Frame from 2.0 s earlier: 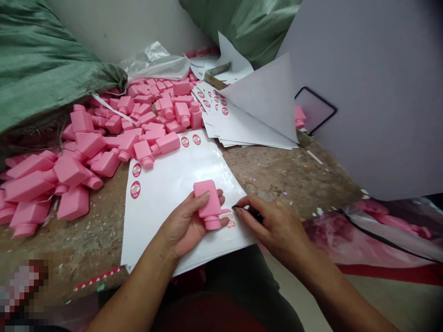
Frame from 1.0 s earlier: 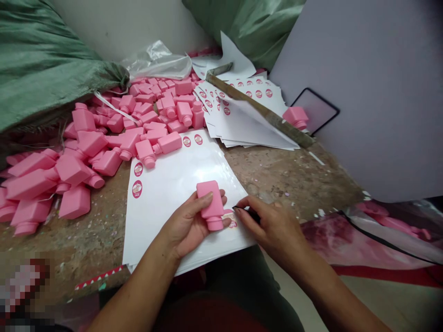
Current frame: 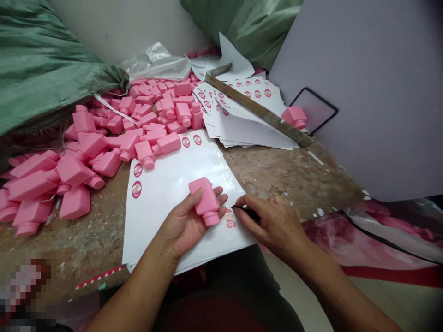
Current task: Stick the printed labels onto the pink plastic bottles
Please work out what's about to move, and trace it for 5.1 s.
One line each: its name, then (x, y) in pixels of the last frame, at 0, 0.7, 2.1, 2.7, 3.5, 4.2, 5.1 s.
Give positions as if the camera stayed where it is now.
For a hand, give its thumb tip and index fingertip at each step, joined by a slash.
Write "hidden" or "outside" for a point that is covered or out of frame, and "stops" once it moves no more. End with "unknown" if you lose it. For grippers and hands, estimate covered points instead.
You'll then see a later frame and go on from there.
pink plastic bottle: (205, 200) (205, 200) (210, 228) (207, 234) (196, 255) (196, 262) (195, 268)
black pen-like tool: (249, 212) (252, 205) (243, 208) (246, 212) (251, 240) (222, 235) (230, 227)
printed label sticker: (230, 219) (230, 219) (230, 219) (229, 220) (215, 275) (194, 271) (192, 269)
left hand: (202, 190)/(211, 185) (202, 190)/(209, 183) (207, 243)/(219, 218) (205, 252)/(217, 225) (196, 234)/(198, 216) (178, 226)/(196, 221) (209, 271)/(197, 230)
right hand: (241, 208)/(239, 211) (242, 204)/(239, 204) (233, 205)/(239, 208) (234, 214)/(231, 212) (223, 246)/(231, 252) (198, 244)/(212, 252) (210, 230)/(211, 213)

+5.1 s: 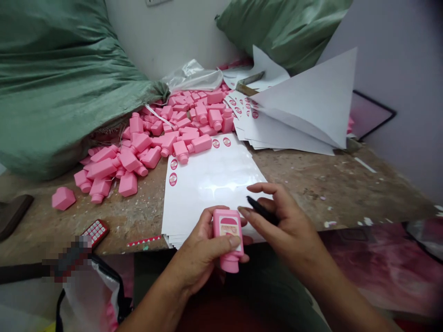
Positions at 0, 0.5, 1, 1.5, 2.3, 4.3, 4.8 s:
pink plastic bottle: (228, 239) (178, 258) outside hidden hidden hidden hidden
black pen-like tool: (262, 210) (259, 218) (256, 224) (238, 233) (289, 176) outside (410, 126)
printed label sticker: (229, 233) (173, 260) hidden hidden hidden hidden hidden
white label backing sheet: (212, 184) (212, 184) (212, 184) (215, 191) (210, 174) (338, 227) (318, 128)
long L-shaped metal bar: (246, 89) (246, 89) (246, 89) (246, 89) (246, 89) (246, 89) (291, 105)
left hand: (243, 239)/(229, 212) (184, 283)/(179, 230) (113, 308)/(119, 285) (159, 230)/(171, 219) (166, 206)/(162, 208) (269, 232)/(261, 213) unknown

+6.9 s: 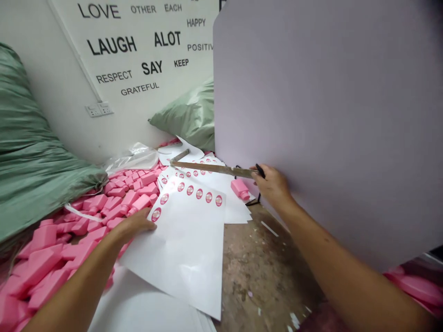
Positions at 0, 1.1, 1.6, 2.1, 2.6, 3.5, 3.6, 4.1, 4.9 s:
black pen-like tool: (260, 171) (213, 281) outside outside outside outside stops
white label backing sheet: (183, 242) (188, 216) stops
long L-shaped metal bar: (213, 169) (90, 250) stops
left hand: (159, 224)/(160, 211) outside/(103, 297) outside outside outside outside outside outside outside
right hand: (254, 173)/(249, 170) (196, 284)/(199, 264) outside unknown

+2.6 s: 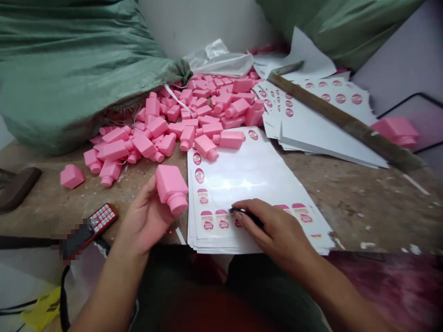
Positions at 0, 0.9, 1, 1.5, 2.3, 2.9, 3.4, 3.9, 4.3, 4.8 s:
pink plastic bottle: (172, 188) (201, 196) (201, 195) (201, 195) (201, 196) (201, 197) (200, 198) (201, 197) (200, 197) (216, 237)
black pen-like tool: (250, 217) (239, 217) (240, 217) (241, 216) (241, 216) (243, 216) (240, 217) (240, 216) (242, 212) (232, 209)
left hand: (161, 176)/(169, 174) (206, 186)/(204, 181) (205, 186)/(203, 180) (205, 185)/(203, 180) (207, 187)/(205, 181) (209, 188)/(206, 182) (208, 189)/(205, 184) (208, 188)/(205, 182) (208, 188)/(208, 183) (216, 248)/(225, 224)
right hand: (240, 213)/(233, 210) (233, 210)/(230, 214) (233, 210)/(230, 213) (234, 210)/(231, 213) (233, 210)/(230, 214) (234, 209)/(233, 215) (233, 210)/(232, 215) (233, 211)/(231, 214) (234, 210)/(231, 206) (231, 207)/(228, 208)

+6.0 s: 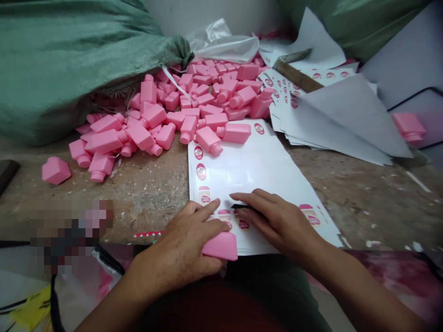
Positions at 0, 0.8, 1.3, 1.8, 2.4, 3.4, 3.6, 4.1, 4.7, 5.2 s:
pink plastic bottle: (221, 246) (219, 247) (219, 246) (219, 247) (217, 248) (219, 246) (219, 245) (217, 246) (209, 258) (206, 261)
black pen-like tool: (244, 208) (239, 209) (235, 207) (234, 206) (248, 226) (250, 217) (248, 217) (254, 216) (253, 234) (245, 220)
printed label sticker: (226, 219) (226, 219) (226, 219) (226, 219) (226, 219) (226, 219) (226, 219) (226, 219) (224, 230) (225, 224)
right hand: (242, 206)/(232, 199) (238, 205)/(235, 208) (235, 203)/(232, 204) (232, 205)/(229, 206) (236, 227)/(226, 209) (240, 213)/(239, 215) (240, 212)/(238, 216) (240, 213)/(236, 211) (237, 235)/(229, 227) (234, 221)/(233, 224)

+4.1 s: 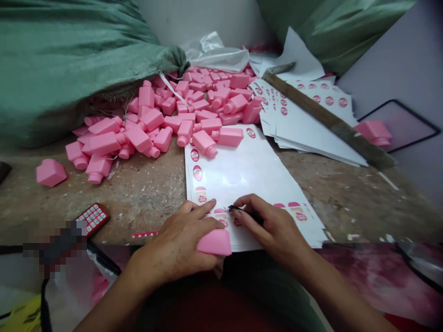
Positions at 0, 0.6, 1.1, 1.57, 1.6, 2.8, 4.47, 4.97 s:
pink plastic bottle: (215, 243) (208, 254) (204, 258) (197, 235) (201, 237) (230, 245) hidden hidden
pink plastic bottle: (51, 172) (51, 172) (51, 172) (51, 172) (51, 172) (51, 172) (51, 172) (81, 176)
black pen-like tool: (248, 213) (248, 230) (241, 217) (290, 217) (290, 217) (263, 231) hidden (232, 215)
printed label sticker: (221, 218) (221, 227) (221, 221) (255, 228) (256, 230) (236, 242) hidden hidden
left hand: (214, 262)/(225, 230) (210, 283)/(222, 248) (203, 284)/(219, 250) (218, 239)/(207, 210) (219, 236)/(208, 209) (246, 242)/(224, 206) (77, 203)/(74, 206) (95, 171)/(73, 158)
right hand: (236, 211)/(232, 209) (233, 231)/(225, 224) (231, 219)/(230, 221) (262, 217)/(262, 222) (262, 220)/(261, 223) (241, 231)/(244, 244) unknown

